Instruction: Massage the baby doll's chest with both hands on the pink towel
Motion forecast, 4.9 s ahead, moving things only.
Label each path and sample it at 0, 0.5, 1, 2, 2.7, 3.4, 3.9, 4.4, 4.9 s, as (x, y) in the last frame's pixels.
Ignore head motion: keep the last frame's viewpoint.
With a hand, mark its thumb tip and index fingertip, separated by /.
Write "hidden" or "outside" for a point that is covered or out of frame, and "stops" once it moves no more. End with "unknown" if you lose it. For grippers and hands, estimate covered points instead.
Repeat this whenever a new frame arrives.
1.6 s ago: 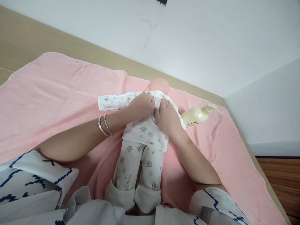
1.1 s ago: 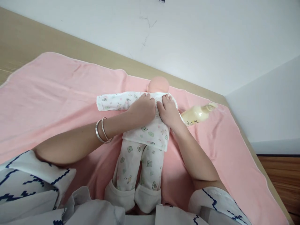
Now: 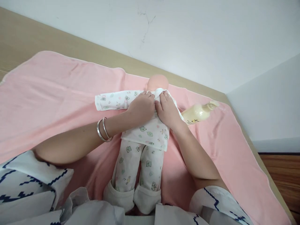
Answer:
left hand: (152, 100)/(153, 103) (147, 95)/(147, 97) (148, 99)/(148, 105) (148, 95)/(150, 98) (149, 99)/(149, 103) (148, 96)/(148, 97) (148, 97)/(149, 103) (150, 102)/(151, 109) (147, 95)/(149, 99)
right hand: (156, 100)/(157, 93) (155, 106)/(151, 105) (153, 106)/(157, 96) (154, 105)/(150, 104) (155, 101)/(155, 93) (157, 103)/(151, 106) (154, 105)/(153, 98) (155, 99)/(153, 94) (155, 105)/(149, 102)

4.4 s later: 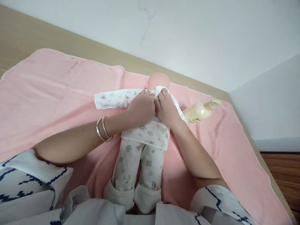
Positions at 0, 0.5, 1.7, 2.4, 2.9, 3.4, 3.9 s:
left hand: (150, 100)/(151, 108) (148, 94)/(149, 98) (149, 93)/(151, 97) (149, 93)/(152, 95) (149, 93)/(150, 97) (207, 85)/(207, 89) (201, 78)/(223, 94)
right hand: (155, 98)/(154, 92) (155, 104)/(150, 100) (155, 102)/(152, 90) (162, 98)/(161, 79) (152, 109)/(151, 96) (230, 80)/(227, 68) (212, 74)/(194, 92)

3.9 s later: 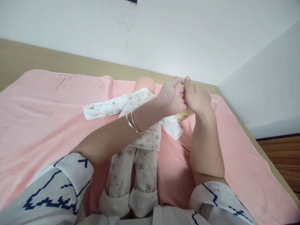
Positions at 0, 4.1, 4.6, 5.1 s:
left hand: (178, 77)/(201, 89) (157, 103)/(187, 87) (132, 85)/(136, 82) (137, 101)/(140, 95)

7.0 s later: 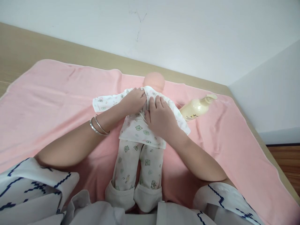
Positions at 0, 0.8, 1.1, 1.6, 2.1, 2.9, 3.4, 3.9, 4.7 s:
left hand: (142, 96)/(143, 102) (144, 94)/(145, 100) (145, 94)/(146, 96) (146, 96)/(146, 97) (149, 104)/(148, 106) (146, 102)/(145, 106) (145, 92)/(144, 99) (144, 92)/(144, 96) (143, 97)/(144, 103)
right hand: (146, 108)/(152, 96) (149, 105)/(155, 94) (150, 103)/(151, 95) (152, 98)/(156, 90) (152, 98)/(154, 92) (154, 97)/(157, 92) (149, 106)/(152, 95) (152, 98)/(155, 89) (150, 103)/(155, 92)

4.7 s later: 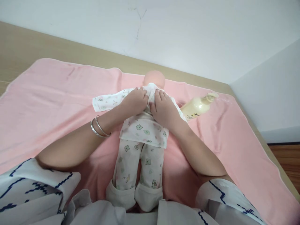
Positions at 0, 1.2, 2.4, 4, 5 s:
left hand: (143, 96)/(144, 101) (147, 99)/(147, 105) (147, 95)/(148, 94) (147, 95)/(146, 100) (145, 93)/(147, 93)

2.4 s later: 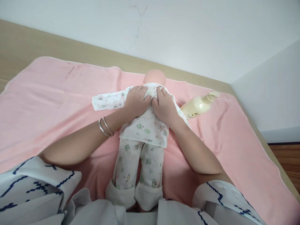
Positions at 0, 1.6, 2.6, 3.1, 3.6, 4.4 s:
right hand: (155, 97)/(157, 88) (151, 102)/(151, 92) (153, 97)/(155, 88) (156, 98)/(150, 90) (154, 99)/(152, 84) (156, 97)/(155, 85)

